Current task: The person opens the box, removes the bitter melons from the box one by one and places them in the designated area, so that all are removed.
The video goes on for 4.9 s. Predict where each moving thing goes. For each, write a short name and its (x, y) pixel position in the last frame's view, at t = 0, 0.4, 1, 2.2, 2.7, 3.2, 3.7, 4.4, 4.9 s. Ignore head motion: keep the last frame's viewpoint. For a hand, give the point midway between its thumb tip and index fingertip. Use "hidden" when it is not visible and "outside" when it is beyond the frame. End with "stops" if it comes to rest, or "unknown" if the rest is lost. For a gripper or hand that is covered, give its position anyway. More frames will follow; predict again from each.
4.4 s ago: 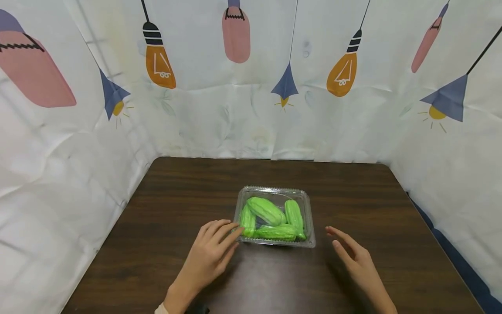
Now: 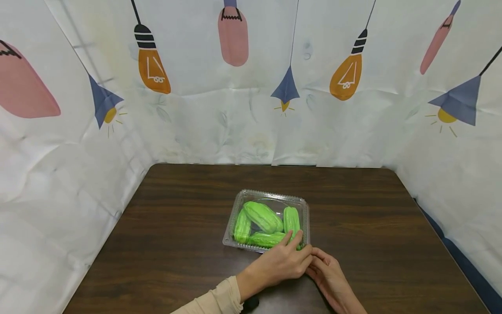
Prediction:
clear plastic clamshell box: (267, 223) (267, 223) (268, 223) (285, 219) (285, 218) (290, 217) (289, 217) (284, 216) (285, 216)
left hand: (298, 257) (299, 260) (287, 260) (256, 237) (258, 236) (264, 244) (264, 244) (275, 239) (273, 230)
right hand: (298, 255) (299, 256) (298, 258) (312, 254) (317, 247) (316, 247) (303, 245) (284, 246) (286, 246)

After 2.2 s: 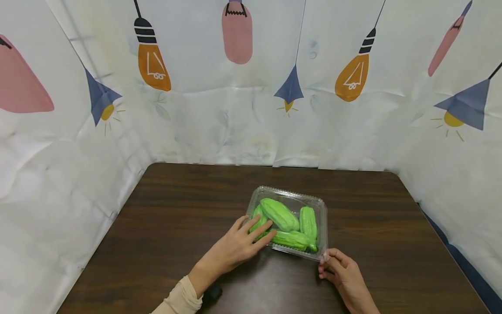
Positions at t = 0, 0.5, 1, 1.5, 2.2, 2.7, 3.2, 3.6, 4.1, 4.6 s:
left hand: (257, 240) (259, 240) (266, 248) (265, 248) (277, 243) (276, 234) (270, 240) (264, 239) (261, 243) (262, 244)
right hand: (315, 259) (320, 252) (319, 252) (306, 249) (286, 250) (288, 250) (289, 251) stops

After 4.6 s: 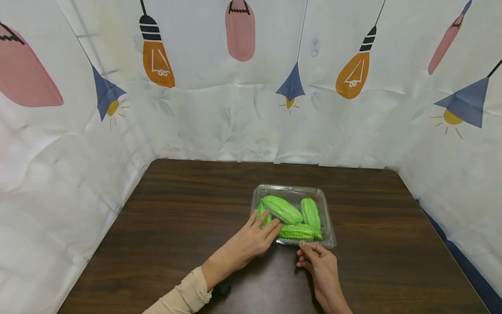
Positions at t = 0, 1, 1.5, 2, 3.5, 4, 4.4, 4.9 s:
left hand: (263, 238) (260, 230) (252, 221) (253, 224) (253, 224) (251, 226) (249, 231) (249, 238)

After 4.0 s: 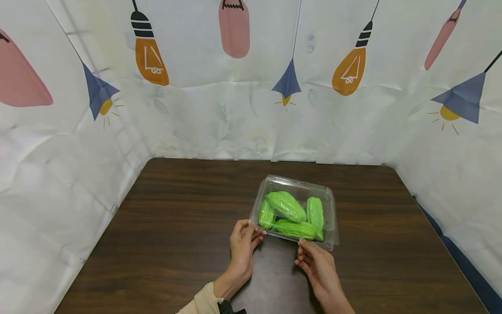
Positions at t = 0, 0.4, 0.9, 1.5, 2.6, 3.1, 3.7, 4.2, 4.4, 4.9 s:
green bitter melon: (285, 205) (285, 205) (285, 205) (285, 205) (285, 205) (285, 205) (281, 213) (282, 212) (271, 204) (253, 196)
left hand: (247, 225) (246, 230) (245, 237) (249, 247) (257, 226) (285, 222) (288, 221) (284, 214) (271, 199) (244, 181)
right hand: (292, 242) (292, 245) (294, 248) (297, 253) (329, 233) (325, 234) (322, 235) stops

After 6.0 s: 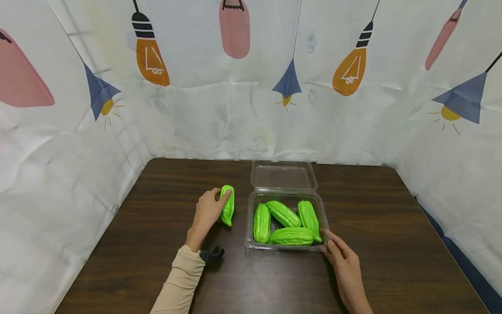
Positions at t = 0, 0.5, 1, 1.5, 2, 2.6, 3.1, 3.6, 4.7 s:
green bitter melon: (293, 236) (293, 236) (293, 236) (293, 236) (293, 236) (293, 236) (293, 236) (293, 237) (266, 201)
left hand: (217, 191) (213, 193) (210, 191) (210, 190) (226, 191) (278, 228) (285, 237) (285, 239) (253, 202)

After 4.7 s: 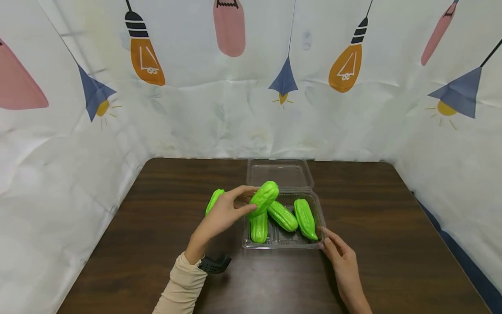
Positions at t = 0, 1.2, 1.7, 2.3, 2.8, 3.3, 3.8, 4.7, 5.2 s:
green bitter melon: (264, 199) (200, 190) (198, 198) (196, 198) (193, 197) (193, 194) (190, 198) stops
left hand: (251, 200) (185, 188) (182, 196) (180, 196) (176, 195) (191, 187) (230, 186) (287, 229) (283, 227)

